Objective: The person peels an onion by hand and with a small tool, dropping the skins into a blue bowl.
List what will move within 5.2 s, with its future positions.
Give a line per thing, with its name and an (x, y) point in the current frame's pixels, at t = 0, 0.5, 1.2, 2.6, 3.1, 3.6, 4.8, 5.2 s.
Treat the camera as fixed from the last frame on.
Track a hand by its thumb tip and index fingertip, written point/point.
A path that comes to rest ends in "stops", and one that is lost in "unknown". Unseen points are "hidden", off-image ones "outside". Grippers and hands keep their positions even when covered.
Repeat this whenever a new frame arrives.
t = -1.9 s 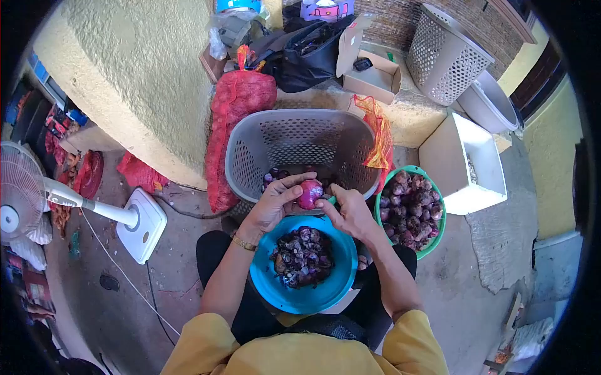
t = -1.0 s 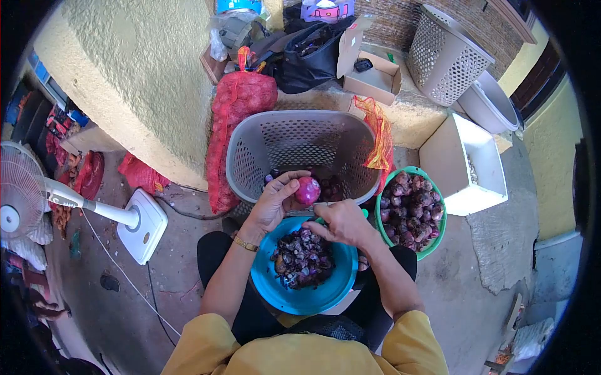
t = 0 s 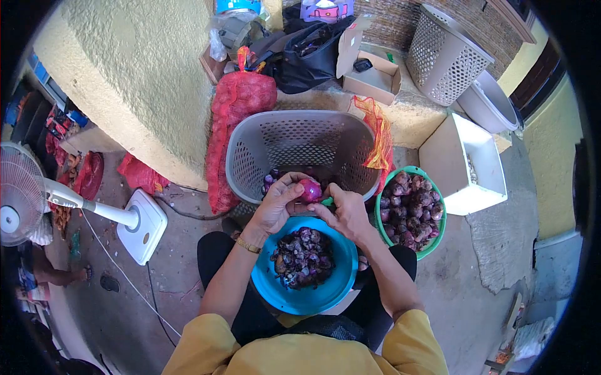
red onion: (310, 191) (308, 190) (295, 179) (306, 193) stops
small green-handled knife: (325, 201) (324, 205) (343, 221) (328, 200) stops
left hand: (299, 184)/(307, 176) (299, 184)/(306, 177) (285, 173)/(298, 166) (306, 201)/(311, 173) (306, 199)/(312, 174) stops
right hand: (309, 210)/(329, 199) (310, 209)/(326, 204) (305, 247)/(304, 237) (312, 208)/(321, 199) (312, 209)/(316, 193) (314, 207)/(324, 201) (314, 206)/(329, 203) (315, 203)/(321, 198)

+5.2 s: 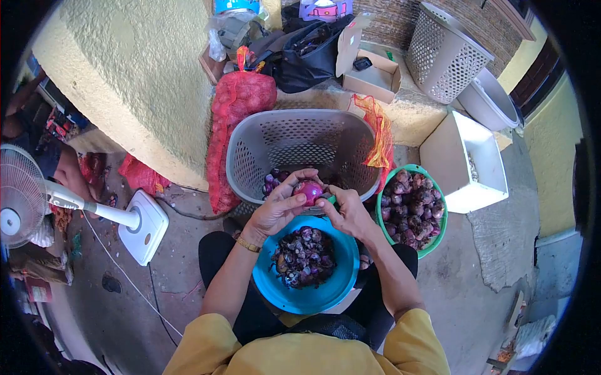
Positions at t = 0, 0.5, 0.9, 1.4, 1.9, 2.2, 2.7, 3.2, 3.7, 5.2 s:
red onion: (308, 193) (306, 190) (304, 186) (307, 186) (307, 187) (306, 186) (306, 186) (305, 187) (306, 189) (289, 173)
small green-handled knife: (330, 200) (334, 197) (347, 195) (349, 192) (348, 193) (348, 194) (348, 196) (344, 196) (343, 198) (328, 226)
left hand: (304, 195)/(313, 170) (304, 193)/(313, 169) (308, 193)/(305, 166) (311, 193)/(310, 166) (313, 198)/(312, 168) (311, 195)/(310, 166) (313, 197)/(312, 169) (312, 197)/(310, 169) (316, 201)/(315, 173) (275, 168)/(289, 158)
right hand: (316, 202)/(322, 197) (317, 209)/(323, 200) (324, 193)/(330, 170) (324, 192)/(339, 156) (325, 197)/(332, 159) (324, 192)/(328, 172) (325, 194)/(330, 163) (322, 197)/(322, 186) (325, 201)/(327, 194) (312, 230)/(300, 204)

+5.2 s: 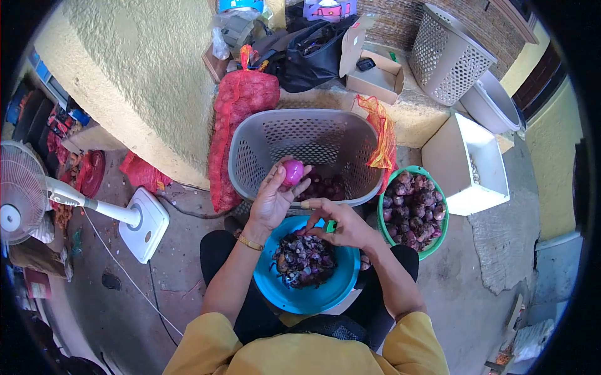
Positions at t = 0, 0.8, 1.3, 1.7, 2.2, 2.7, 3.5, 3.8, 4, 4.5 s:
red onion: (292, 172) (312, 190) (302, 178) (309, 184) (310, 185) (303, 179) (307, 175) stops
small green-handled knife: (331, 226) (348, 200) (341, 194) (338, 187) (333, 197) (344, 180) (324, 187) stops
left hand: (278, 168)/(292, 157) (304, 184)/(313, 173) (296, 178)/(300, 161) (300, 182)/(309, 165) (303, 184)/(311, 167) (297, 177)/(302, 165) (298, 176)/(309, 160) stops
right hand: (314, 230)/(303, 204) (321, 205)/(338, 156) (335, 180)/(339, 162) (329, 190)/(333, 187) (316, 204)/(332, 196) (339, 187)/(334, 169) (324, 197)/(321, 167) (325, 197)/(321, 167) (326, 197)/(321, 168) (327, 194)/(321, 172)

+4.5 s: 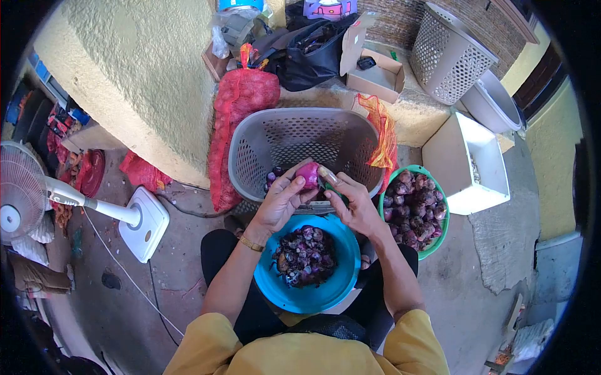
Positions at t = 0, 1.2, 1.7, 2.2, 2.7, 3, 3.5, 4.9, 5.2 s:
red onion: (308, 175) (310, 180) (308, 179) (301, 173) (297, 170) (301, 172) (307, 176) stops
small green-handled knife: (329, 187) (328, 189) (330, 189) (342, 180) (328, 230) (331, 189) stops
left hand: (300, 177)/(309, 161) (303, 181)/(308, 167) (306, 185)/(306, 162) (293, 179)/(298, 157) (289, 174)/(293, 155) (294, 176)/(295, 159) (300, 180)/(300, 166) stops
right hand: (328, 194)/(322, 172) (326, 195)/(322, 170) (329, 192)/(321, 174) (347, 182)/(339, 166) (324, 243)/(319, 231) (327, 199)/(322, 176) (324, 198)/(321, 171) (325, 197)/(321, 169) (324, 196)/(319, 181)

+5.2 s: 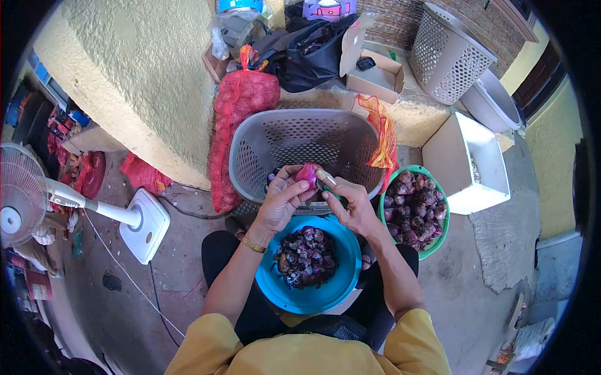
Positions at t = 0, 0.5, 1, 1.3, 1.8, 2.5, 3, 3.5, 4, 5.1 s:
red onion: (308, 176) (309, 178) (310, 179) (309, 179) (311, 181) (313, 186) (311, 190) (312, 186) (308, 182) (304, 176)
small green-handled knife: (328, 189) (330, 186) (330, 191) (331, 190) (340, 190) (353, 189) (354, 188) (351, 190) (361, 181) (331, 187)
left hand: (303, 182)/(303, 168) (305, 184)/(302, 168) (307, 186)/(304, 168) (308, 188)/(305, 169) (309, 191)/(304, 165) (316, 201)/(311, 171) (313, 205)/(315, 176) (315, 202)/(307, 172) (311, 196)/(304, 168) (294, 176)/(299, 161)
right hand: (325, 196)/(320, 182) (328, 188)/(323, 170) (326, 198)/(321, 173) (327, 196)/(321, 178) (342, 178)/(336, 162) (323, 193)/(336, 158) (329, 193)/(336, 157) (322, 196)/(333, 158) (334, 186)/(345, 155) (327, 194)/(327, 169)

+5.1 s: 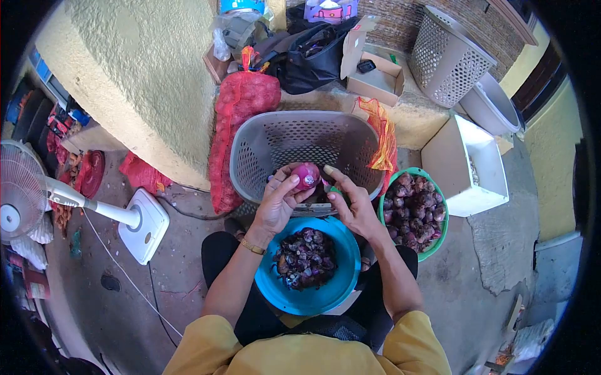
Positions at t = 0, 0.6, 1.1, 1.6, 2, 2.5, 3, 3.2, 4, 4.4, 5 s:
small green-handled knife: (332, 188) (328, 192) (330, 192) (329, 192) (330, 192) (330, 191) (335, 187) (338, 188) (353, 192) (347, 192) (328, 189)
left hand: (295, 177)/(300, 163) (305, 187)/(307, 166) (309, 191)/(310, 167) (308, 189)/(310, 166) (307, 189)/(310, 166) (307, 188)/(309, 167) (308, 189)/(308, 166) (302, 183)/(305, 164) (309, 186)/(313, 168) (307, 185)/(310, 167) (302, 183)/(302, 165)
right hand: (328, 195)/(328, 171) (324, 199)/(323, 171) (326, 198)/(323, 172) (326, 200)/(322, 175) (325, 198)/(322, 173) (325, 195)/(320, 176) (332, 185)/(325, 171) (333, 188)/(327, 173) (327, 194)/(338, 160) (326, 193)/(333, 160) (324, 195)/(325, 169)

